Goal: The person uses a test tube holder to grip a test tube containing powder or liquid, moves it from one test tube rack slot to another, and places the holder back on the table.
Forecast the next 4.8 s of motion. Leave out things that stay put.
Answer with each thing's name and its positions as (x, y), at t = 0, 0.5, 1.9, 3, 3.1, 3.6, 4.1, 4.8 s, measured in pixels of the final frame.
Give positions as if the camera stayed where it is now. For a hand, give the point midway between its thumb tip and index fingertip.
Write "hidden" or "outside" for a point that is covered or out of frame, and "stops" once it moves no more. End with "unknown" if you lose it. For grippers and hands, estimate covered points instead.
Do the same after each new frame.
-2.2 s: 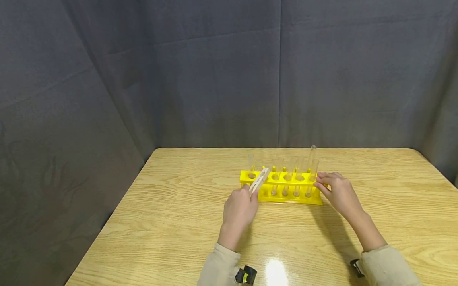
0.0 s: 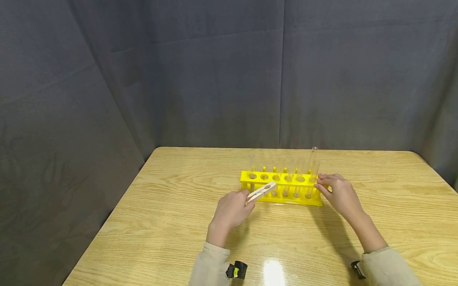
wooden test tube holder: hidden (258, 195) (256, 197) (255, 201) (255, 201) (254, 203) (254, 205) (255, 208)

